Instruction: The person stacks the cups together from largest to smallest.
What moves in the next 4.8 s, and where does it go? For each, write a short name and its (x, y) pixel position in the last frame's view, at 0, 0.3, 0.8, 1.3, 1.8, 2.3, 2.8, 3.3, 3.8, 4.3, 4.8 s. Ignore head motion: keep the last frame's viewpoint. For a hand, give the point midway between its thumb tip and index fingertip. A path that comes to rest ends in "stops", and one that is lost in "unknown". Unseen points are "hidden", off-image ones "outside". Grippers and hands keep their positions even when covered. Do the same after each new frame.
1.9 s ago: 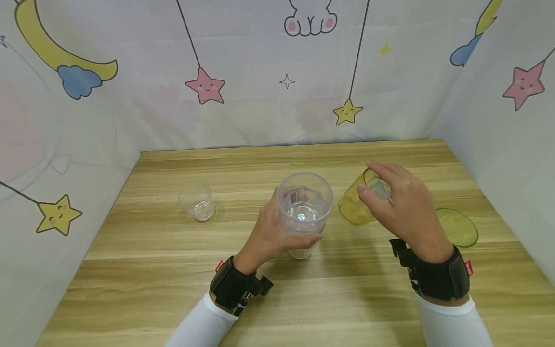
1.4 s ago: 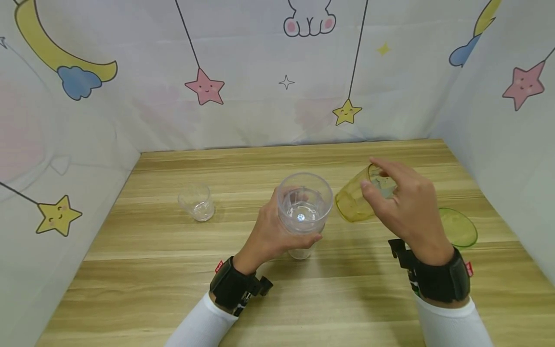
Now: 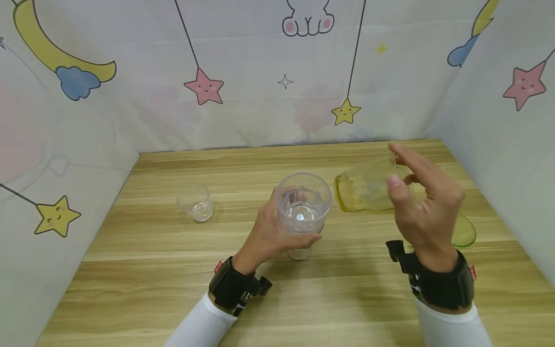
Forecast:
yellow translucent cup: (369, 187) (369, 187) (364, 189) (357, 191) (356, 191) (344, 190) (330, 189) (322, 190) (316, 190) (314, 190) (307, 191)
right hand: (387, 161) (390, 162) (386, 166) (377, 172) (379, 173) (362, 175) (336, 179) (315, 186) (301, 188) (295, 188) (296, 179)

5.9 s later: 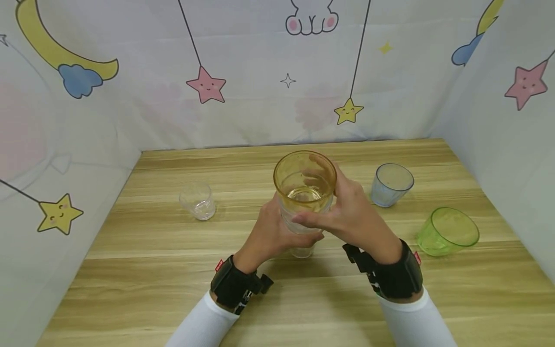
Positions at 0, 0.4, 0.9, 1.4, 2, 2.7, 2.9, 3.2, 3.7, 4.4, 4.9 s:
right hand: (295, 186) (297, 196) (302, 200) (303, 206) (315, 208) (341, 206) (347, 206) (356, 203) (373, 201) (394, 204) (404, 208)

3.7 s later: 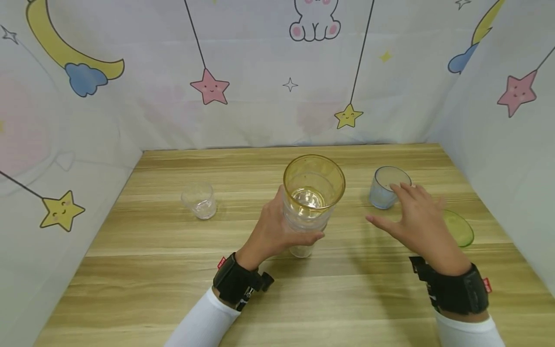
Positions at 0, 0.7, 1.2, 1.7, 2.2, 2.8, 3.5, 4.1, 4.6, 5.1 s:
green translucent cup: (457, 229) (457, 229) (457, 229) (457, 229) (430, 235) (425, 234) (402, 226) (381, 220) (358, 221) (344, 221)
right hand: (372, 202) (392, 205) (402, 208) (411, 215) (418, 216) (411, 213) (398, 201) (385, 192) (374, 189) (372, 183)

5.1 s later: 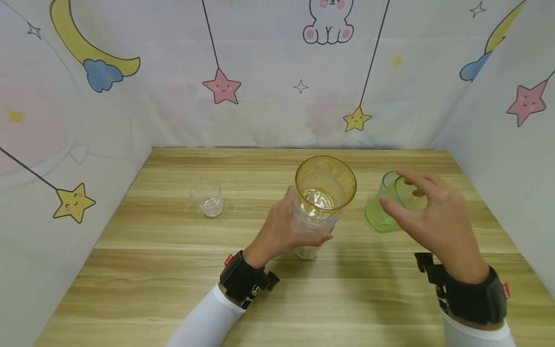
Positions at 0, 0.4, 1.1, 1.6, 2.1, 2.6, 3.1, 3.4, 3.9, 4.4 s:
green translucent cup: (395, 205) (395, 202) (400, 191) (404, 181) (404, 173) (397, 164) (380, 157) (369, 155) (343, 166) (334, 173)
right hand: (383, 186) (384, 181) (393, 170) (397, 157) (399, 144) (390, 135) (369, 130) (354, 131) (325, 148) (312, 160)

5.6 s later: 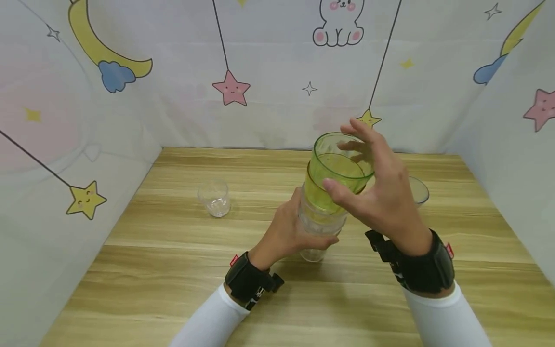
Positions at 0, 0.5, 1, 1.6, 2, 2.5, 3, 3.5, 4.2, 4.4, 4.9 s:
right hand: (332, 153) (331, 171) (329, 184) (326, 208) (330, 211) (333, 206) (339, 200) (343, 193) (353, 188) (357, 187) (362, 184)

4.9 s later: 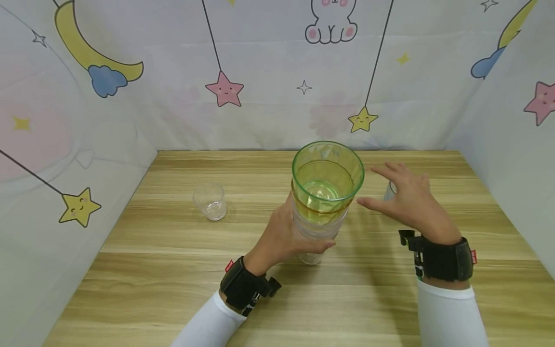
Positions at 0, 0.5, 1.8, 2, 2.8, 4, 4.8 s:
right hand: (358, 184) (362, 183) (378, 183) unknown

